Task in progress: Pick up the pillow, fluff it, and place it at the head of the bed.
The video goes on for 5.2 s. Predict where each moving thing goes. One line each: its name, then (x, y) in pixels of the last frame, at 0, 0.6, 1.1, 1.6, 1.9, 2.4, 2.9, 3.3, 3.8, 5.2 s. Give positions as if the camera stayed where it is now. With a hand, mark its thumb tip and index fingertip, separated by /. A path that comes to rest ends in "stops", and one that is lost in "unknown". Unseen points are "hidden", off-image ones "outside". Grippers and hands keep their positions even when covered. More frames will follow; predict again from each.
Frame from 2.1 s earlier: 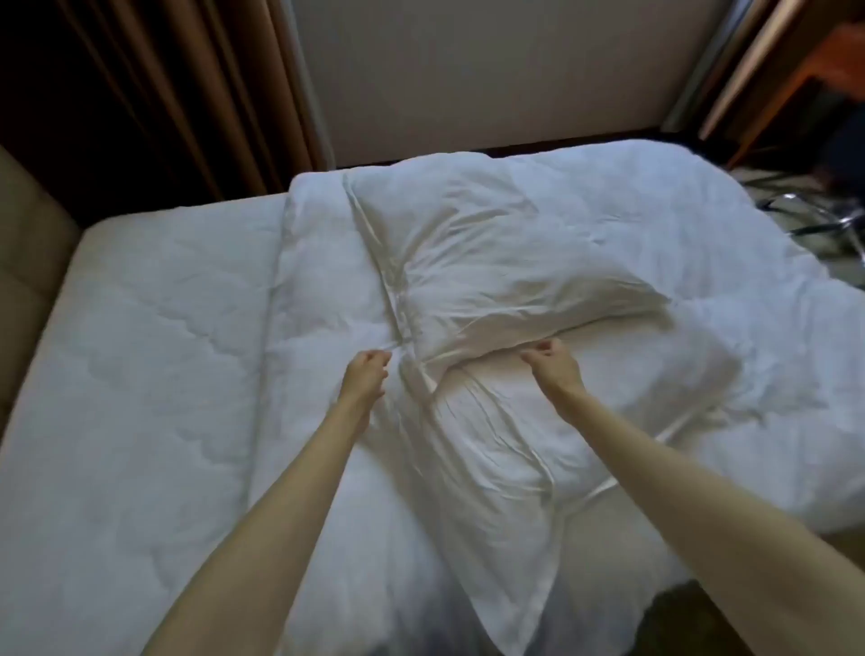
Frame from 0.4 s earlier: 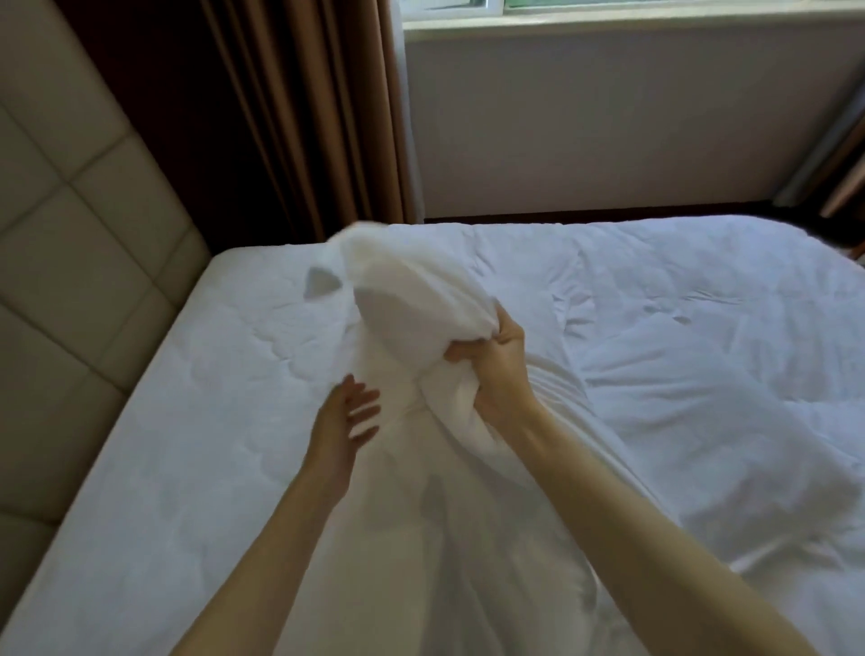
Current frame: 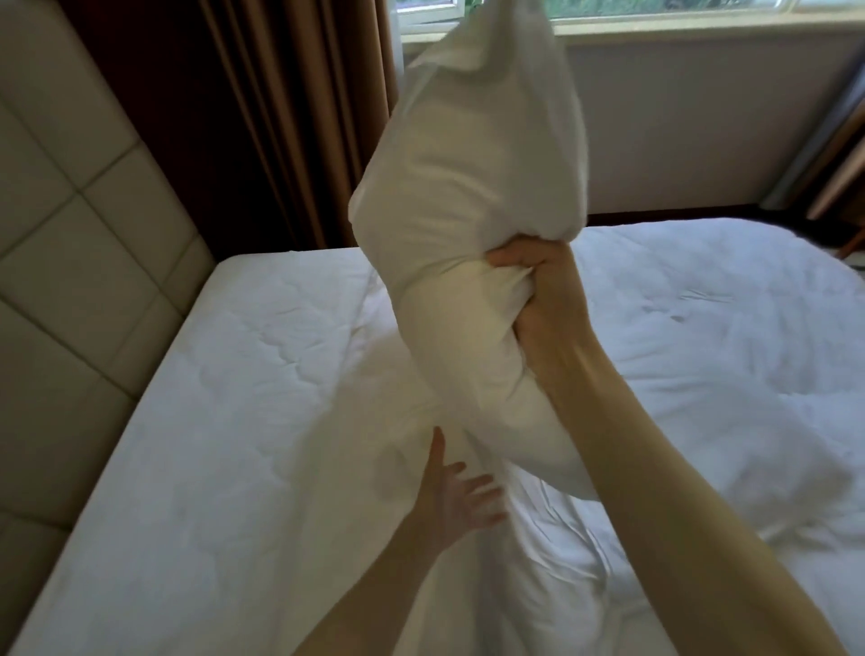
white pillow: (473, 257) (538, 238) (469, 409) (478, 462) (486, 478) (468, 484) (399, 468) (279, 424) (183, 313) (242, 326)
left hand: (447, 426)/(480, 465) (408, 344)/(438, 336) (369, 356)/(335, 345) (395, 498)/(397, 521) (393, 506)/(374, 534) (375, 480)/(378, 492) (298, 408)/(296, 404) (162, 314)/(158, 308) (21, 219)/(20, 226) (166, 369)/(147, 380)
right hand: (484, 266)/(493, 242) (565, 249)/(575, 223) (536, 407)/(528, 389) (590, 447)/(636, 453) (589, 445)/(623, 423) (563, 445)/(582, 431) (493, 439)/(489, 435) (353, 382)/(359, 386) (232, 272)/(231, 237) (264, 358)/(292, 338)

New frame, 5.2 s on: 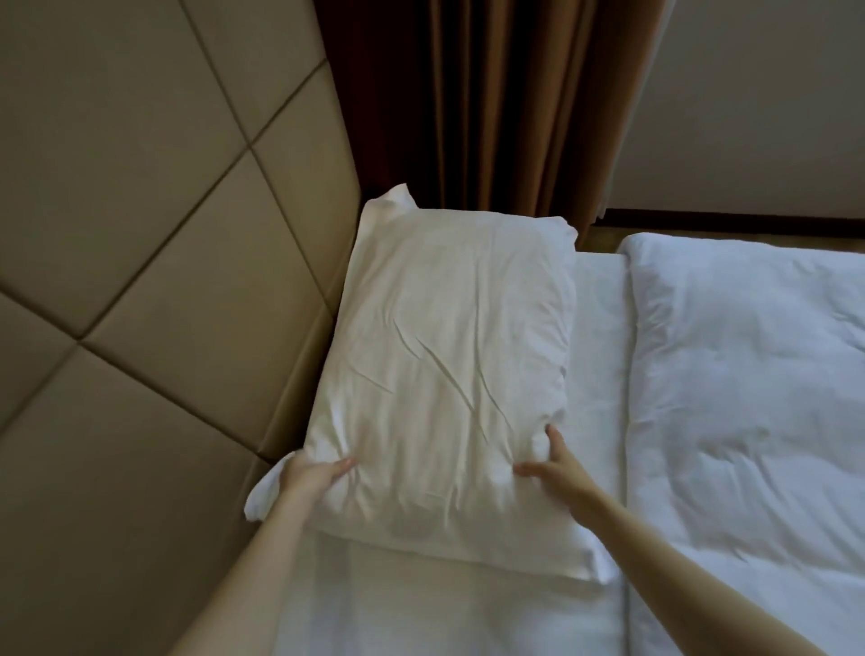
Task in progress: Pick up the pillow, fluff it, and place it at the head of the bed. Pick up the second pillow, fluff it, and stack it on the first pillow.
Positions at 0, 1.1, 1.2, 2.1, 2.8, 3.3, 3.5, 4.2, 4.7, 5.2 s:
white pillow: (446, 379) (447, 392) (447, 395) (466, 397) stops
left hand: (352, 457)/(317, 457) (340, 498)/(306, 467) (322, 506)/(297, 478) outside outside outside outside outside unknown
right hand: (515, 473)/(541, 425) (534, 523)/(541, 461) (544, 529)/(556, 470) outside outside outside outside outside unknown

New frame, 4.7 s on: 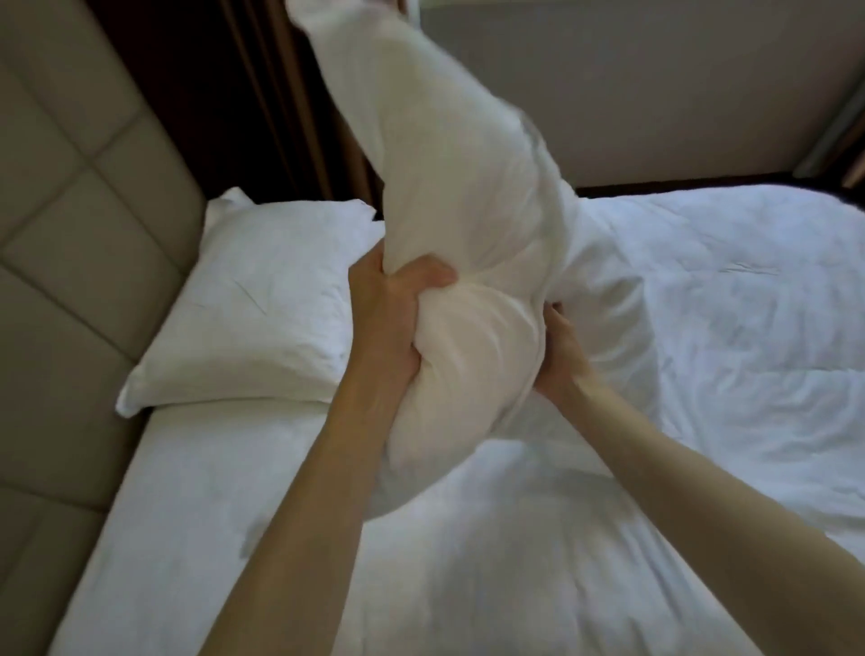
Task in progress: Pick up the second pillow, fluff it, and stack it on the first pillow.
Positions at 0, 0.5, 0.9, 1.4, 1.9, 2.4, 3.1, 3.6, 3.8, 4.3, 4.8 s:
white pillow: (487, 277) (355, 152) (390, 345) (425, 398) (429, 407) (423, 396) (425, 453) (419, 446) (414, 450) (379, 466) (221, 516)
left hand: (456, 282)/(447, 263) (345, 223)/(346, 144) (380, 412)/(384, 379) (416, 505)/(409, 477) (344, 444)/(297, 446) (369, 434)/(355, 417) (325, 448)/(304, 444) (352, 418)/(342, 423) (348, 413)/(334, 405) (285, 397)/(259, 369) (70, 455)/(19, 425)
right hand: (522, 294)/(522, 287) (418, 222)/(423, 193) (461, 320)/(456, 316) (509, 453)/(544, 423) (500, 448)/(550, 413) (512, 446)/(517, 447) (498, 444)/(534, 413) (466, 426)/(517, 401) (469, 421)/(509, 396) (454, 420)/(475, 386) (324, 442)/(349, 393)

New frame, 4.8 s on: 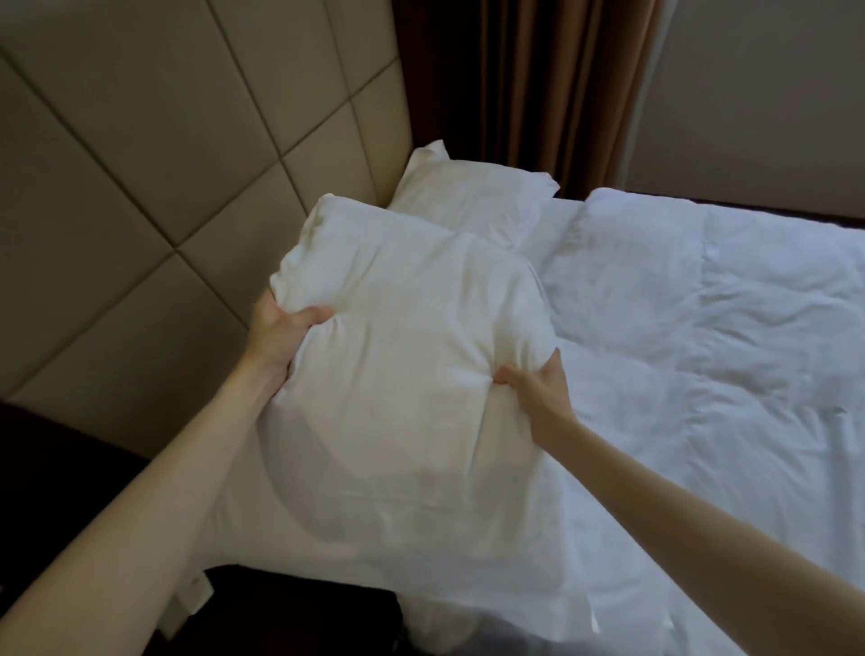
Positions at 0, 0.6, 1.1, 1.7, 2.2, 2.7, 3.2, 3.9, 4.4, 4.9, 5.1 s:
white pillow: (406, 399) (295, 379) (294, 401) (306, 410) (341, 398) (371, 369) (367, 388) (353, 391) (320, 429) (307, 439) (300, 438)
left hand: (331, 311)/(305, 279) (252, 309)/(245, 284) (250, 341)/(242, 330) (266, 401)/(254, 377) (329, 338)/(316, 316) (366, 272)/(361, 269) (355, 296)/(342, 307) (313, 321)/(307, 317) (272, 403)/(261, 390) (253, 525)/(238, 490) (237, 466)/(232, 453)
right hand: (497, 374)/(525, 343) (366, 383)/(401, 367) (343, 402)/(384, 403) (356, 383)/(380, 358) (419, 320)/(441, 293) (423, 321)/(448, 300) (420, 338)/(440, 338) (455, 344)/(467, 334) (396, 422)/(400, 387) (333, 515)/(329, 480) (356, 438)/(361, 426)

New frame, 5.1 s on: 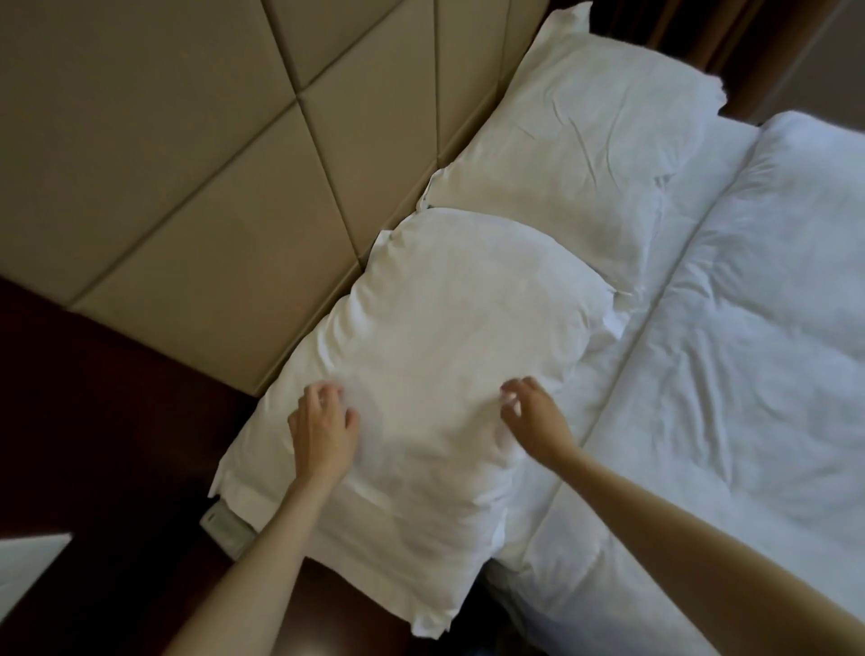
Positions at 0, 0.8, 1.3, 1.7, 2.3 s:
white pillow: (426, 392) (466, 323) (453, 353) (457, 354) (441, 360)
left hand: (347, 416)/(338, 398) (376, 258)/(380, 242) (405, 262)/(394, 253) (431, 299)/(416, 276) (342, 408)/(321, 388)
right hand: (503, 406)/(504, 390) (587, 279)/(615, 242) (593, 264)/(607, 248) (537, 355)/(559, 329) (483, 410)/(480, 371)

